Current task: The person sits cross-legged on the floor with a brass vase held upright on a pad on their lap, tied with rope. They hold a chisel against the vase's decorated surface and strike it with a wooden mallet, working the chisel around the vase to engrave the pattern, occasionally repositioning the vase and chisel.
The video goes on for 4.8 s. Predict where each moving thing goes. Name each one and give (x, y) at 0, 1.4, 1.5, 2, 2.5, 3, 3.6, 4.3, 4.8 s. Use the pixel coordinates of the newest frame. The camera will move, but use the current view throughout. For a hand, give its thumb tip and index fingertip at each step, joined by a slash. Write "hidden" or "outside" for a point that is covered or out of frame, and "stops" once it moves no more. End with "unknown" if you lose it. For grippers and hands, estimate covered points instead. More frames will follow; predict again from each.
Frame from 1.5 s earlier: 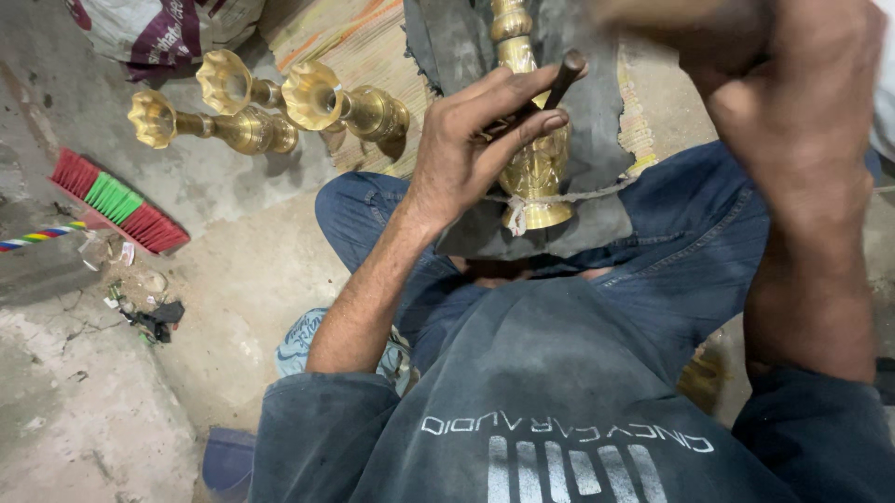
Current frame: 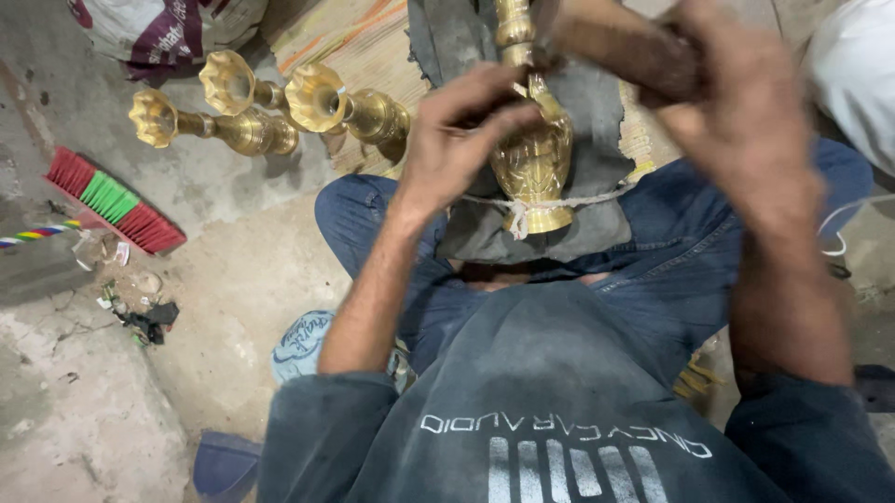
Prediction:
wooden mallet: (636, 49) (544, 62) (546, 66) (570, 62) (572, 72) (573, 69) (573, 64) (571, 48) (568, 69)
dark metal chisel: (523, 92) (517, 134) (516, 137) (515, 136) (517, 141) (512, 132) stops
left hand: (521, 105)/(525, 67) (531, 151)/(516, 131) (527, 152)/(513, 133) (531, 149)/(511, 121) (526, 147)/(512, 125) (528, 146)/(507, 117) (529, 148)/(514, 117) (523, 146)/(502, 120) (528, 141)/(511, 115)
right hand: (628, 99)/(660, 40) (667, 64)/(657, 26) (679, 74)/(660, 39) (684, 45)/(689, 32) (667, 61)/(667, 31) (669, 60)/(667, 54) (663, 58)/(665, 19) (683, 35)/(695, 31) (663, 59)/(666, 47)

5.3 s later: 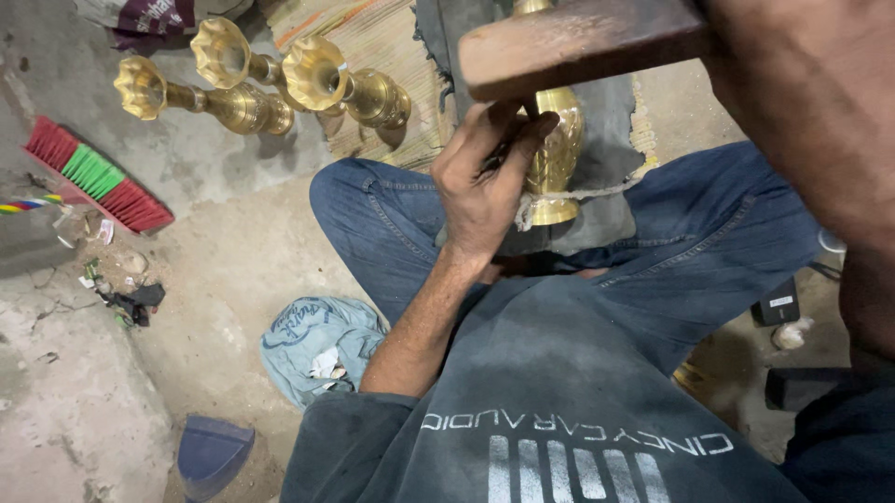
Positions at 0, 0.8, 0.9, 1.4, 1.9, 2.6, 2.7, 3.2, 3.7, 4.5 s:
wooden mallet: (594, 42) (604, 28) (605, 40) (611, 25) (616, 10) outside (634, 20) (616, 12) (600, 0) outside
dark metal chisel: (533, 110) (535, 106) (527, 108) (522, 107) (524, 105) (526, 92) (527, 97) (533, 91) (529, 80) (531, 81)
left hand: (538, 131)/(522, 97) (540, 128)/(529, 99) (532, 125)/(523, 97) (540, 126)/(520, 92) (534, 128)/(518, 91) (535, 117)/(525, 77) (537, 115)/(523, 77) (539, 109)/(528, 67) (540, 102)/(519, 56) (547, 99)/(521, 63)
right hand: (693, 41)/(708, 22) (712, 40)/(735, 20) (721, 33)/(735, 17) (697, 30)/(703, 4) (700, 46)/(718, 5) (704, 23)/outside (708, 25)/outside (675, 5)/outside (680, 19)/outside outside

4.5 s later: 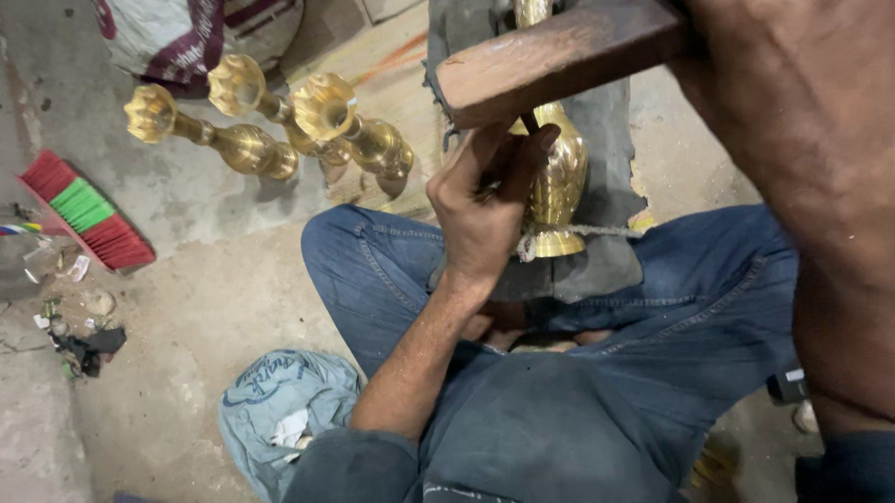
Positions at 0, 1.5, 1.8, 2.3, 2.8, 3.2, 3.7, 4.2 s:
wooden mallet: (580, 56) (595, 50) (639, 23) (607, 37) (594, 41) (584, 44) (603, 18) (613, 15)
dark metal chisel: (531, 126) (544, 123) (547, 117) (549, 116) (527, 112) (534, 116) (540, 113) (547, 112)
left hand: (547, 144)/(522, 109) (552, 152)/(536, 108) (555, 151)/(544, 105) (554, 152)/(543, 107) (547, 144)/(526, 101) (549, 144)/(529, 98) (553, 147)/(538, 101) (556, 148)/(543, 99)
right hand: (671, 42)/(679, 21) (678, 60)/(692, 22) (696, 63)/(697, 35) (693, 68)/(711, 30) (663, 40)/(678, 28) (666, 41)/(676, 3) (683, 53)/(694, 28) (685, 56)/(704, 28)

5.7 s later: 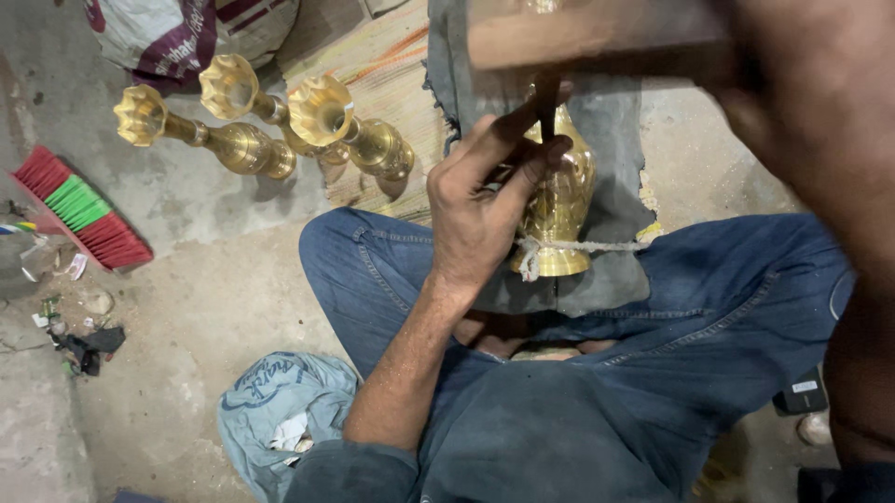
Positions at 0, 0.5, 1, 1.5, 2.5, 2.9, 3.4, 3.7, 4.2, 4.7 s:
wooden mallet: (608, 39) (622, 47) outside (710, 23) (703, 4) (737, 0) (622, 22) (601, 24) (608, 18) outside
dark metal chisel: (547, 120) (547, 125) (589, 91) (582, 95) (590, 91) (593, 88) (504, 101) (504, 108) (515, 109) (517, 109)
left hand: (555, 151)/(547, 105) (549, 149)/(551, 103) (589, 132)/(574, 96) (588, 130)/(586, 75) (597, 126)/(593, 77) (595, 126)/(590, 79) (517, 133)/(517, 88) (505, 127)/(506, 88) (522, 132)/(527, 85) (524, 134)/(525, 89)
right hand: (715, 59)/(731, 32) (710, 58)/(723, 15) (744, 52)/(764, 7) (736, 40)/outside (735, 62)/(776, 11) (726, 60)/(766, 22) (682, 44)/(701, 5) (691, 31)/outside (710, 24)/outside (694, 29)/(718, 22)

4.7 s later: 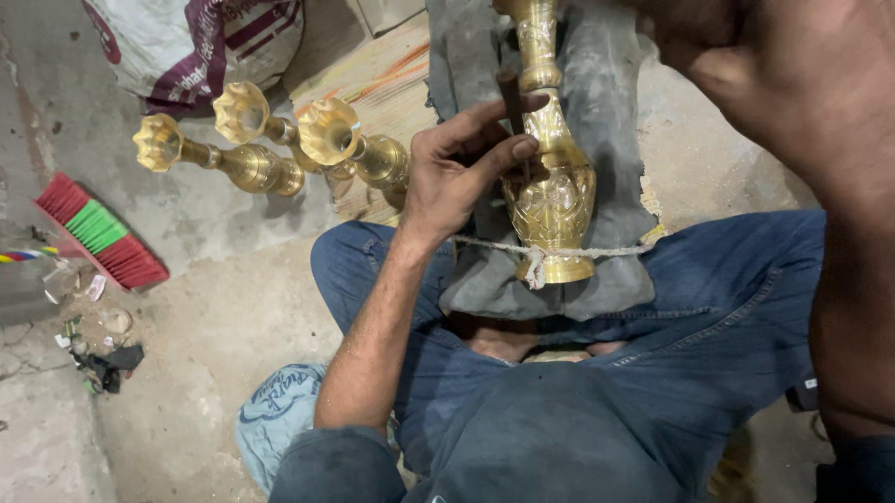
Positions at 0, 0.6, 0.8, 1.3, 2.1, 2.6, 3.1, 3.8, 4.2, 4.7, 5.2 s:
wooden mallet: (657, 11) (604, 23) (603, 27) outside outside outside (613, 4) outside (625, 3) (684, 2) outside
dark metal chisel: (516, 123) (517, 122) (517, 121) (534, 96) (536, 91) (537, 90) (541, 90) (542, 92) (543, 93) (533, 97) (544, 100)
left hand: (523, 147)/(523, 104) (521, 150)/(524, 112) (525, 148)/(526, 110) (549, 121)/(540, 81) (553, 124)/(544, 86) (550, 122)/(543, 81) (553, 122)/(540, 83) (556, 121)/(547, 77) (555, 125)/(548, 81) (549, 130)/(541, 88) (556, 137)/(550, 97)
right hand: (681, 43)/(703, 35) (668, 34)/(688, 14) (671, 40)/(688, 10) (657, 19)/outside (635, 5)/outside (666, 22)/(690, 3) (662, 34)/(680, 20) (665, 22)/(689, 20) (667, 36)/(691, 24) (679, 27)/(690, 12) (676, 42)/(698, 28)

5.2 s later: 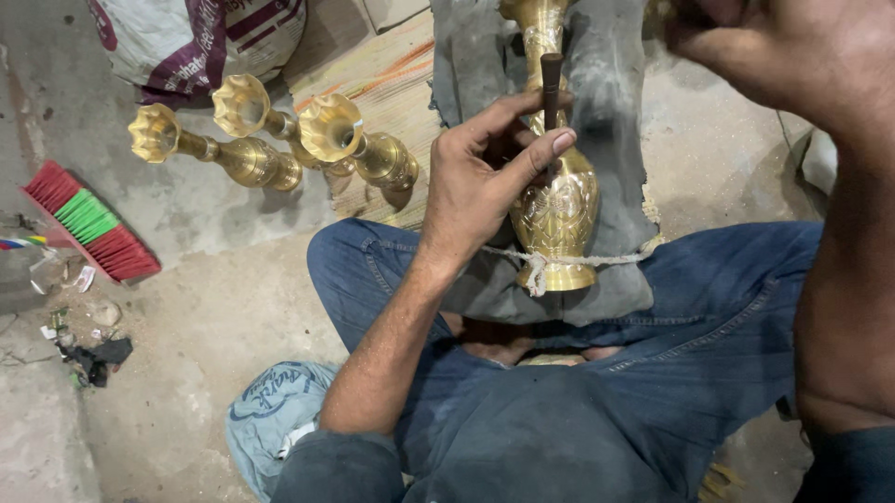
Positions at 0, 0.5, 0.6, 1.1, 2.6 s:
wooden mallet: (692, 11) (691, 13) (691, 14) (622, 28) (584, 101)
dark metal chisel: (551, 106) (547, 97) (547, 97) (537, 105) (541, 168)
left hand: (561, 144)/(557, 104) (558, 132)/(557, 88) (559, 131)/(560, 88) (548, 138)/(537, 96) (553, 197)/(540, 158)
right hand: (682, 53)/(704, 41) (689, 22)/(701, 12) (685, 34)/(698, 19) (688, 47)/(714, 34) (676, 103)/(685, 64)

